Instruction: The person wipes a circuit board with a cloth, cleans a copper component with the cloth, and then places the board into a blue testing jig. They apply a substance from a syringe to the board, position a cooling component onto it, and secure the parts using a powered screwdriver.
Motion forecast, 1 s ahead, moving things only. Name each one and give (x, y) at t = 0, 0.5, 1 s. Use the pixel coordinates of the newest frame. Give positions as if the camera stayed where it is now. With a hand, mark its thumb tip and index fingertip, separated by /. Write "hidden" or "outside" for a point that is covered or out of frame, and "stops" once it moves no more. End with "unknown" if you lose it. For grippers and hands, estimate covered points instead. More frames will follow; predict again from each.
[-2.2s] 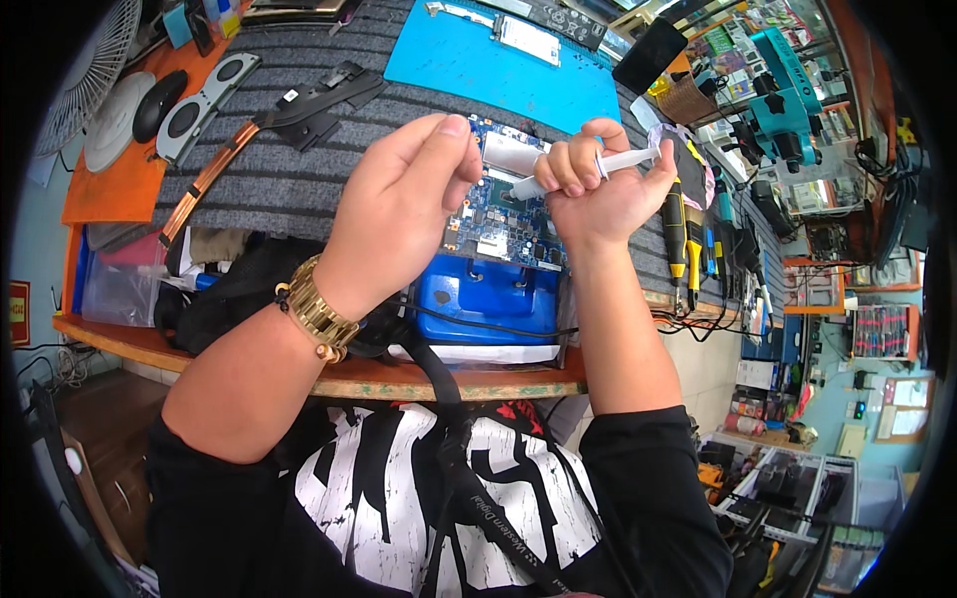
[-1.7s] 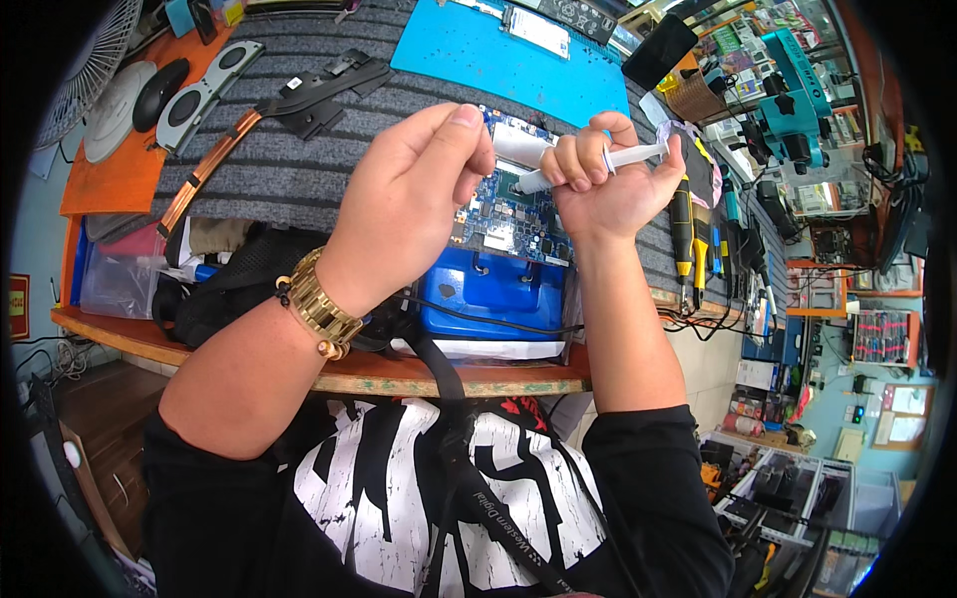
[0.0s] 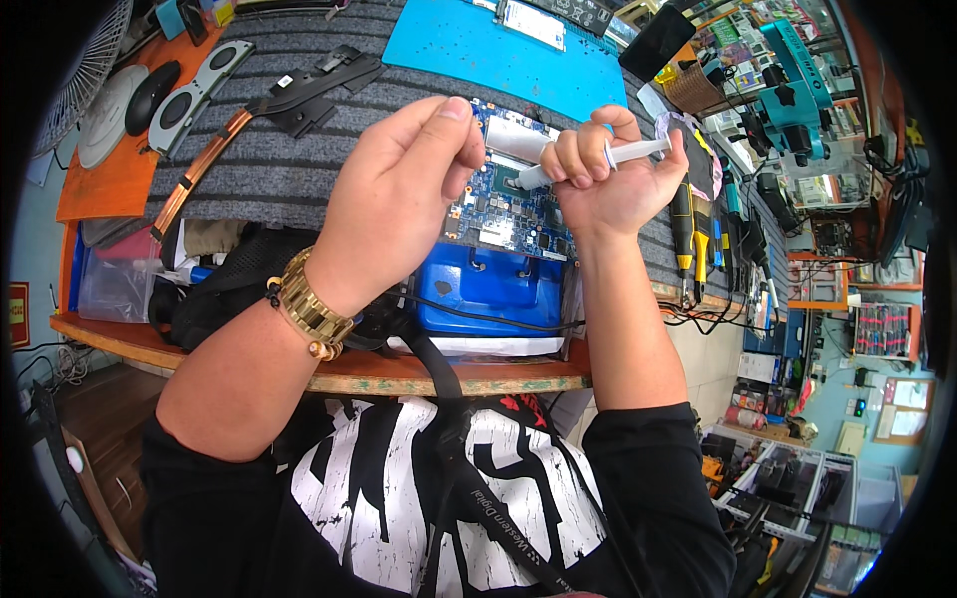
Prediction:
right hand: (684, 133)/(611, 122) (687, 135)/(605, 122) (689, 129)/(585, 112)

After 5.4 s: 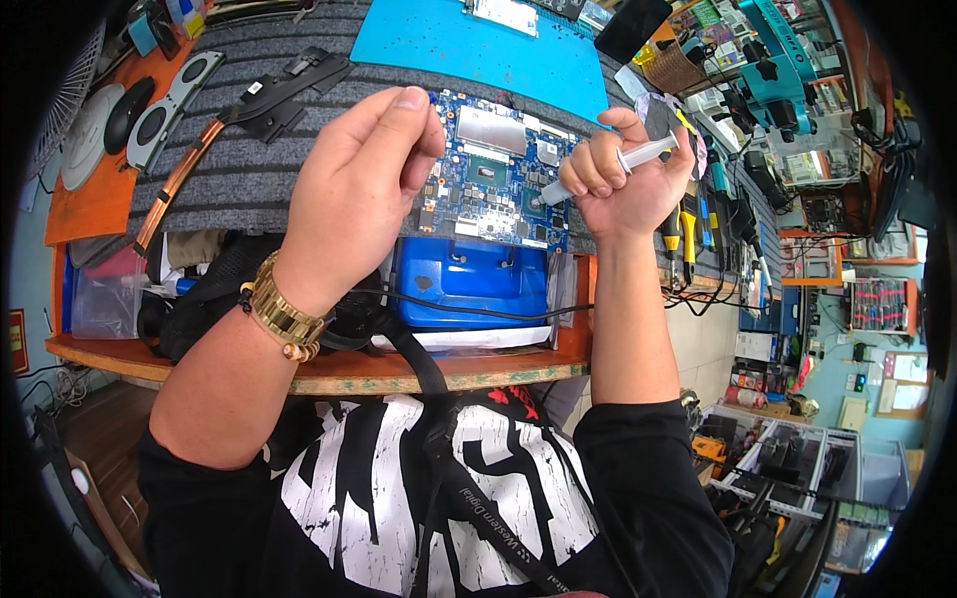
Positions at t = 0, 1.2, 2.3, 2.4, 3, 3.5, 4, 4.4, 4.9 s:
white paste syringe: (607, 167) (631, 170) (709, 150) (712, 149) (750, 158) (658, 149) (639, 159) (604, 168) (602, 242)
small blue syringe cap: hidden (431, 98) (426, 104) (426, 104) (469, 145) (512, 193) (510, 187) (495, 188) hidden
right hand: (690, 131)/(614, 118) (728, 146)/(627, 118) (760, 151)/(711, 123) (761, 151)/(713, 123) (813, 187)/(766, 129) (781, 173)/(708, 79) (756, 170)/(694, 94) (641, 152)/(609, 128) (614, 210)/(608, 242)

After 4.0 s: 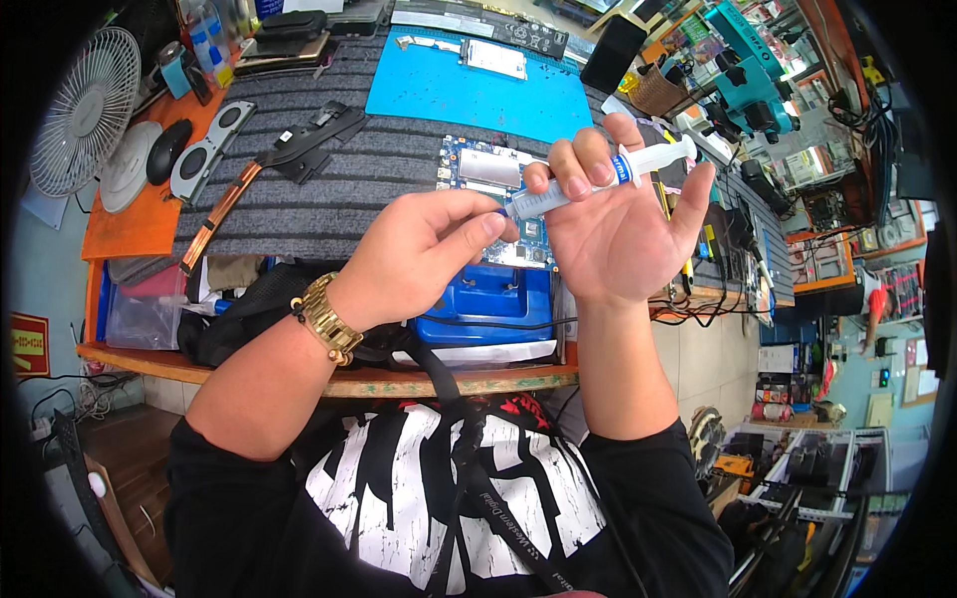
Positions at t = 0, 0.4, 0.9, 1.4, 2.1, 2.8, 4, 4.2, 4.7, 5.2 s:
white paste syringe: (601, 178) (580, 190) (591, 257) (619, 274) (571, 335) hidden hidden hidden hidden hidden
blue metal box with lid: (486, 306) (486, 306) (486, 306) (486, 306) (499, 304) (524, 307) (533, 318) (523, 313) stops
black cable: (490, 326) (490, 326) (490, 326) (490, 326) (490, 326) (490, 326) hidden hidden (424, 342) (401, 331)
left hand: (502, 225)/(509, 237) (489, 233)/(491, 217) (493, 271)/(535, 249) (515, 289)/(550, 265) (456, 341)/(466, 310) (467, 320)/(476, 294) (466, 314)/(464, 290) (456, 300)/(455, 282) (373, 356)/(369, 341) (339, 356)/(337, 347)
right hand: (711, 169)/(633, 115) (607, 172)/(582, 156) (598, 228)/(596, 257) (631, 256)/(619, 286) (547, 341)/(560, 332) (538, 351)/(546, 329) (470, 394)/(477, 334) (485, 397)/(486, 354) (479, 363)/(488, 358) (469, 359)/(469, 358)

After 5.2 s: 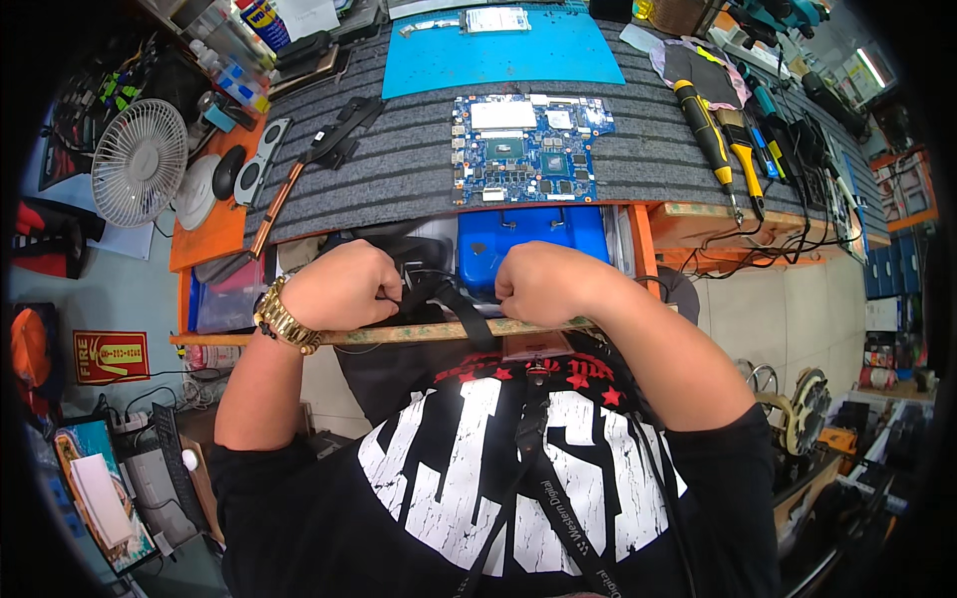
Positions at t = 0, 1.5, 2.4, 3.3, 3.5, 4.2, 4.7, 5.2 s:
copper and black heatsink: (305, 158) (305, 158) (305, 158) (299, 167) (304, 168) (318, 106) (497, 94) (575, 102)
orange wooden drawer: (416, 332) (416, 332) (412, 333) (394, 282) stops
black cable: (456, 287) (462, 298) (516, 304) (535, 253) stops
left hand: (391, 312)/(389, 303) (285, 282)/(286, 272) (367, 308)/(356, 288) (302, 186)/(290, 167) (296, 192)/(290, 178) (317, 164)/(307, 142) (528, 173)/(536, 148) (553, 200)/(553, 176)
right hand: (517, 305)/(521, 306) (495, 310)/(501, 309) (599, 325)/(600, 279) (643, 271)/(643, 230) (654, 266)/(652, 226) (609, 250)/(602, 210) (551, 277)/(569, 213) (628, 229)/(626, 210)

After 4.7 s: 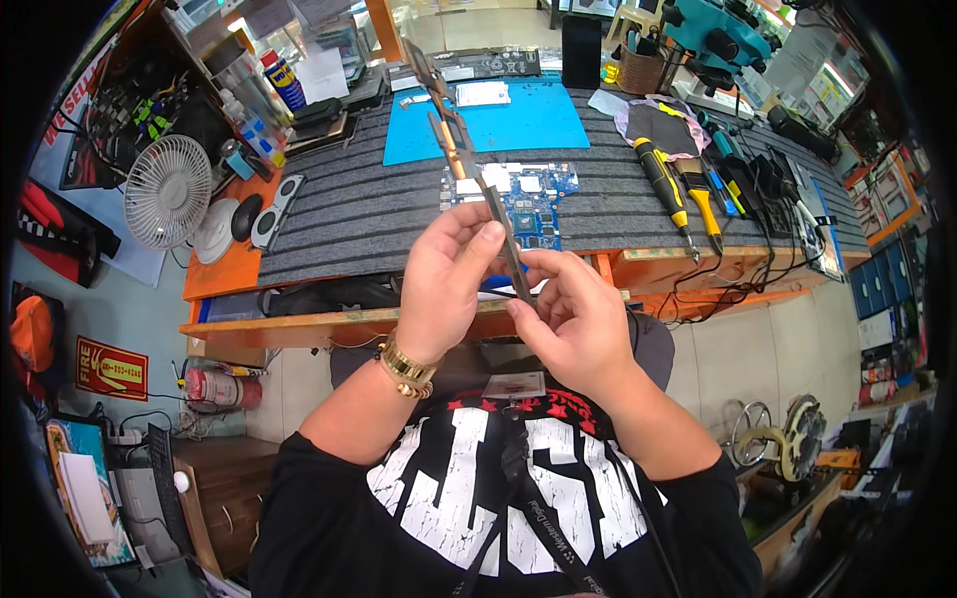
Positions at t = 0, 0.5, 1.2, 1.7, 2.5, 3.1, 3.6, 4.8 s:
blue circuit board: (511, 203) (511, 203) (502, 210) (473, 206) (465, 207) stops
copper and black heatsink: (471, 167) (534, 170) (667, 168) (632, 153) (527, 217) (510, 216) stops
left hand: (494, 229)/(502, 209) (511, 249)/(514, 231) (464, 267)/(479, 161) (442, 263)/(448, 168) (415, 201)/(430, 172) (428, 199)/(427, 194) stops
right hand: (514, 312)/(527, 259) (580, 271)/(578, 256) (675, 245)/(664, 243) (639, 238)/(643, 225) (606, 256)/(605, 231) (601, 254)/(596, 229) (600, 247)/(593, 219) (599, 247)/(591, 219)

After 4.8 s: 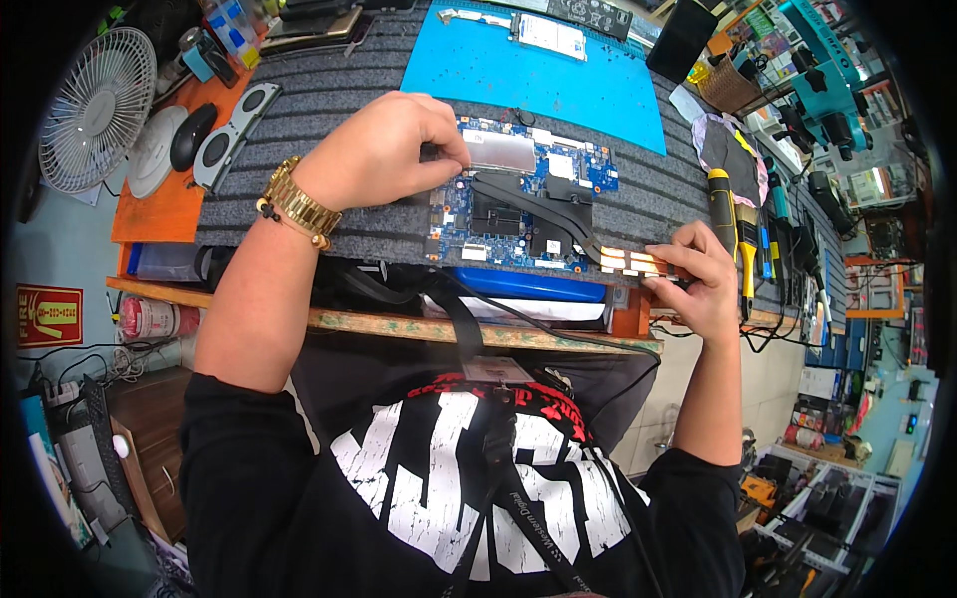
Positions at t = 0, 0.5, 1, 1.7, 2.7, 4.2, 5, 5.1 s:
yellow and black powered screwdriver: (722, 211) (722, 211) (722, 211) (722, 211) (722, 211) (745, 160) (694, 143) (694, 143)

